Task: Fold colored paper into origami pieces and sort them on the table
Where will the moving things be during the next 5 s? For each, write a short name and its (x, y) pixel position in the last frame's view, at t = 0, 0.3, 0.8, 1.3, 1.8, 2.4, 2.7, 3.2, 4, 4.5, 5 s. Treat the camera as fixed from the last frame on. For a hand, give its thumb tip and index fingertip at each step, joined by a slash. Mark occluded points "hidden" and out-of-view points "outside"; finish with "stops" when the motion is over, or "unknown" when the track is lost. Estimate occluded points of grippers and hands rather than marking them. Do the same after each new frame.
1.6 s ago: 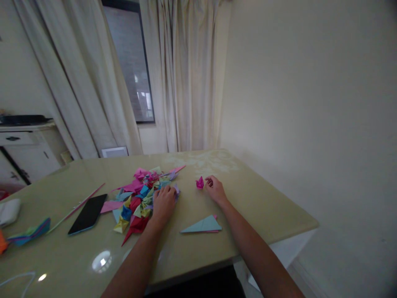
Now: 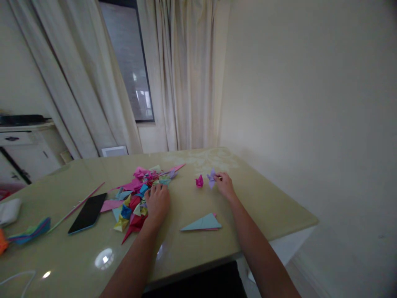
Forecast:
blue paper crane: (169, 184) (171, 185) (178, 182) (190, 188) (188, 190) (195, 184) (226, 172) (222, 179) (217, 181) stops
pale blue paper crane: hidden hidden hidden hidden hidden hidden (170, 179) (174, 178) (184, 181) (192, 182) (190, 182)
left hand: (165, 191)/(167, 188) (167, 186)/(171, 182) (175, 181)/(170, 173) (189, 188)/(186, 181) (187, 186)/(187, 184) (178, 187)/(182, 183) (173, 192)/(174, 180) (173, 192)/(177, 183) (183, 189)/(188, 185) (187, 194)/(194, 189) (191, 190)/(190, 184)
right hand: (214, 176)/(214, 177) (214, 181)/(213, 182) (216, 174)/(214, 171) (188, 195)/(187, 185) (187, 197)/(187, 191) (200, 180)/(197, 180) (229, 172)/(227, 170) (227, 180)/(223, 179) (231, 174)/(229, 167) (197, 184)/(195, 183) (195, 186)/(190, 183)

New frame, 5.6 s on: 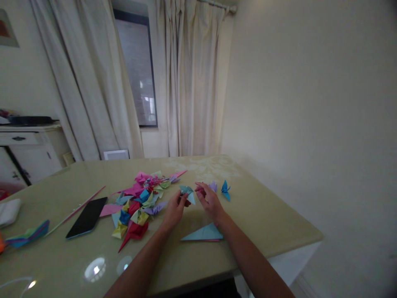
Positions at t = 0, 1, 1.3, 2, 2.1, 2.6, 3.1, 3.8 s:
pale blue paper crane: (188, 194) (236, 186) (232, 188) (226, 187) stops
purple paper crane: (156, 209) hidden hidden (178, 196) (183, 198) (199, 193) (203, 193) hidden
pale green paper crane: (151, 200) hidden hidden (187, 190) (186, 190) (183, 194) (187, 196) (190, 195)
left hand: (188, 193)/(188, 199) (167, 202)/(174, 195) (167, 200)/(170, 193) (187, 197)/(183, 188) (190, 200)/(186, 188) (185, 197)/(184, 188) (181, 203)/(186, 196) (185, 197)/(190, 191)
right hand: (197, 193)/(194, 184) (239, 185)/(238, 185) (236, 189)/(234, 185) (216, 182)/(214, 181) (200, 190)/(199, 191) (202, 189)/(201, 189) (209, 189)/(205, 187) (195, 197)/(191, 197)

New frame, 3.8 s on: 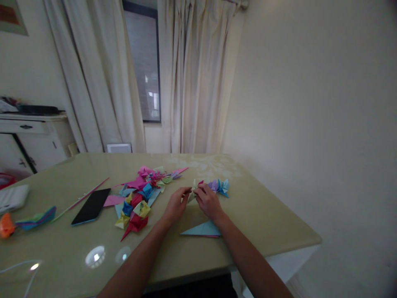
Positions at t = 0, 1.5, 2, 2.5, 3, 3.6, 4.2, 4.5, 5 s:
blue paper crane: hidden (193, 194) (207, 182) (210, 181) hidden hidden hidden hidden hidden
blue paper tulip: hidden (191, 201) (188, 203) (189, 197) (196, 210) stops
small blue paper crane: hidden hidden hidden hidden (185, 189) (190, 178) stops
red paper crane: hidden (172, 187) (172, 187) (172, 187) (174, 187) (176, 187) (181, 184) (193, 194) (206, 178)
light blue folded paper triangle: (154, 195) (154, 195) (154, 195) (154, 195) (154, 195) (154, 195) (154, 195) (154, 195) (175, 200)
left hand: (187, 193)/(192, 187) (190, 197)/(193, 186) (189, 197)/(191, 189) (189, 193)/(190, 191) (184, 188)/(185, 190) (172, 190)/(173, 184) (178, 187)/(179, 186) (190, 195)/(192, 191) (172, 201)/(170, 196)
right hand: (196, 194)/(192, 193) (195, 195)/(189, 189) (210, 181)/(209, 178) (213, 178)/(212, 180) (196, 205)/(198, 208) (192, 201)/(193, 196) (193, 194)/(192, 194) (192, 195)/(191, 192) (206, 184)/(211, 171)

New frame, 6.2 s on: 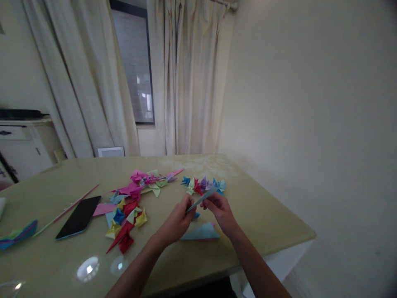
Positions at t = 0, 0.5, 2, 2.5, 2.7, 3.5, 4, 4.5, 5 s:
light blue folded paper triangle: (202, 199) (208, 227) (204, 235) stops
yellow paper tulip: (141, 219) (141, 219) hidden (207, 197) (208, 199) (209, 202) stops
red paper tulip: (125, 243) (125, 243) (125, 243) (134, 231) (139, 225) (196, 207) (220, 195) (221, 201) (221, 202)
red folded paper triangle: (120, 236) (120, 236) (120, 236) (120, 236) (120, 236) (120, 236) (120, 236) (160, 208) (170, 207)
yellow paper tulip: (113, 232) (113, 232) (113, 232) (132, 222) (140, 217) (144, 220) hidden hidden hidden
left hand: (196, 210)/(195, 211) (184, 227)/(190, 217) (164, 231)/(168, 236) (133, 235)/(136, 230) (146, 222)/(146, 209) (192, 211)/(195, 191) (159, 208)/(163, 204) (157, 205)/(160, 202) (168, 206)/(165, 203)
right hand: (205, 199)/(203, 200) (212, 219)/(210, 211) (164, 233)/(160, 223) (208, 197)/(205, 193) (209, 200)/(207, 194) (200, 212)/(197, 210) (219, 197)/(218, 195) (220, 202)/(219, 199) (215, 198)/(215, 195)

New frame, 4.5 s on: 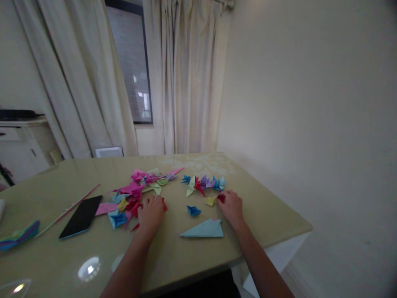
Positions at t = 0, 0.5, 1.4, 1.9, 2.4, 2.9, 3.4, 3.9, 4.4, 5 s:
yellow paper tulip: (210, 200) (210, 200) (210, 200) (210, 200) (210, 200) (205, 201) (201, 204) stops
red paper tulip: (221, 198) (221, 199) (222, 198) (222, 198) (219, 201) (216, 205) (213, 211) stops
red folded paper triangle: (163, 206) (172, 205) (166, 209) (166, 209) (166, 209) (166, 209) (166, 209) (170, 200) (209, 222) (210, 229)
pale green paper tulip: hidden hidden (159, 200) (175, 201) (197, 201) stops
left hand: (159, 203)/(161, 201) (169, 204)/(166, 201) (156, 197)/(158, 195) (165, 194)/(167, 192) (166, 215)/(164, 206) (191, 213)/(190, 198) (180, 204)/(179, 197) (171, 201)/(168, 203) (206, 220)/(205, 231) (198, 233)/(200, 229)
right hand: (220, 199)/(219, 196) (216, 195)/(215, 192) (215, 195)/(214, 193) (216, 195)/(215, 193) (219, 193)/(216, 190) (210, 196)/(207, 195) (208, 197)/(205, 195) (212, 195)/(209, 189) (209, 222)/(206, 219) (215, 219)/(215, 217)

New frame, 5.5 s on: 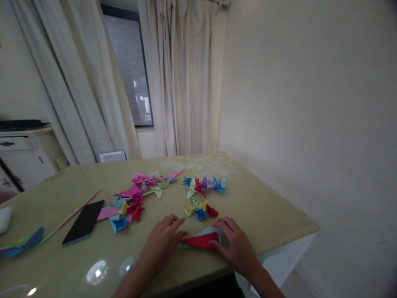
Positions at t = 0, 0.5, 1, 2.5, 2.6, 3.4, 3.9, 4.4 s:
red paper tulip: (136, 212) (148, 208) (182, 204) (183, 211) stops
magenta paper lily with stem: (133, 193) (133, 193) (133, 193) (133, 193) (133, 193) (140, 185) (144, 180) (141, 177)
left hand: (179, 229)/(183, 220) (147, 210)/(150, 211) (188, 199)/(189, 200) (163, 190)/(167, 189) (164, 189)/(168, 189) (138, 193)/(134, 187) (140, 182)/(138, 181) (137, 180)/(138, 179)
right hand: (210, 241)/(211, 227) (214, 232)/(213, 225) (193, 209)/(192, 197) (200, 205)/(196, 198) (200, 204)/(196, 198) (204, 199)/(198, 196) stops

